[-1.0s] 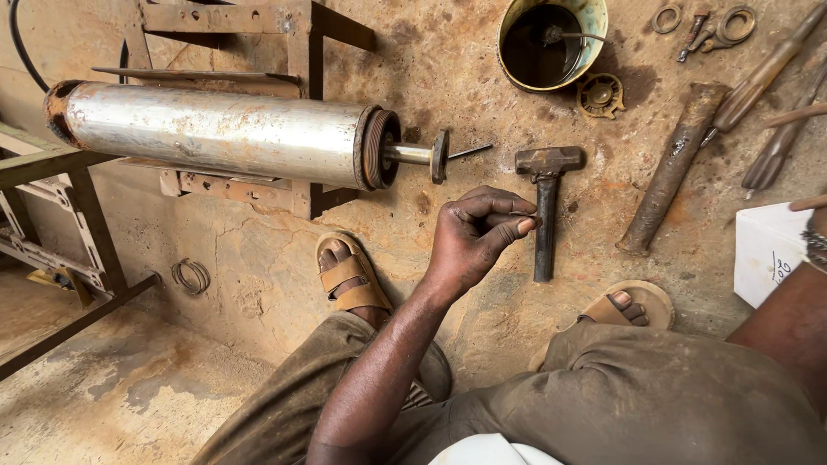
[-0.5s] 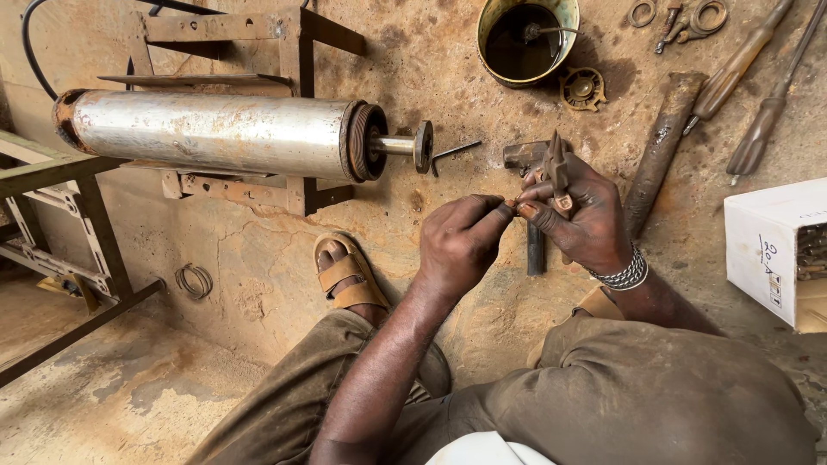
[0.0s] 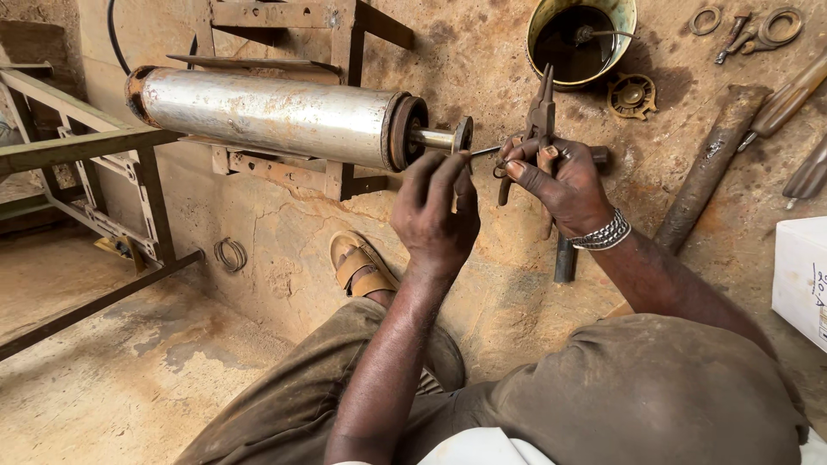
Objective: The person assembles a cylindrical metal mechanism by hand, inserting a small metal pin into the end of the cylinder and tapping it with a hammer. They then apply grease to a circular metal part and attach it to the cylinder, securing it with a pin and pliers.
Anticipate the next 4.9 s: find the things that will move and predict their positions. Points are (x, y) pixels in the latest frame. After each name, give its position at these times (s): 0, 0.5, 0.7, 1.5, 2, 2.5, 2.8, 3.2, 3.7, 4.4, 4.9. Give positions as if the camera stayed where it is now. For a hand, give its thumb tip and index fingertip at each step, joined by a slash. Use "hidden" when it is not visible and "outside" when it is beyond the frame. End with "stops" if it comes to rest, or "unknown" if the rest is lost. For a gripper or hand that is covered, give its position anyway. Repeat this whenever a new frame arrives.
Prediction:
needle-nose pliers: (540, 129) (496, 117) (493, 120) (557, 170) (542, 164) (535, 167) (535, 168) (531, 166) stops
left hand: (473, 170)/(464, 154) (460, 155)/(445, 118) (462, 158)/(447, 116) (481, 154)/(461, 109) (487, 150)/(465, 109) (475, 146)/(462, 109) stops
right hand: (512, 171)/(510, 163) (467, 145)/(469, 137) (467, 150)/(470, 137) (572, 201)/(565, 171) (568, 216)/(560, 172) (561, 217)/(554, 176) (562, 217)/(551, 178) (555, 217)/(548, 176) (553, 219)/(547, 178) (545, 227)/(547, 182) (543, 214)/(543, 171)

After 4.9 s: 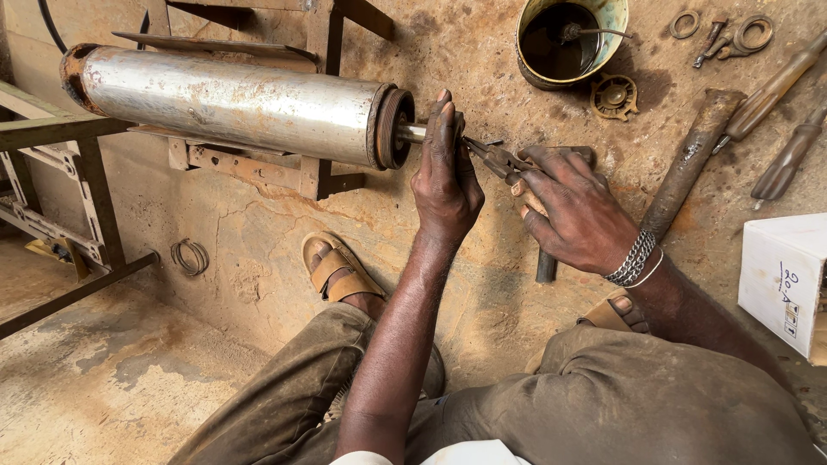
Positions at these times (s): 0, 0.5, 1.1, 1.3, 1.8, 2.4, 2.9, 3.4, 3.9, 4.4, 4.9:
right hand: (528, 215)/(527, 171) (528, 242)/(526, 179) (535, 219)/(529, 168) (546, 213)/(541, 169) (567, 221)/(547, 171) (571, 211)/(552, 179) (559, 226)/(526, 173) (551, 244)/(536, 180) (553, 237)/(531, 179) (553, 245)/(531, 183) (557, 244)/(534, 180)

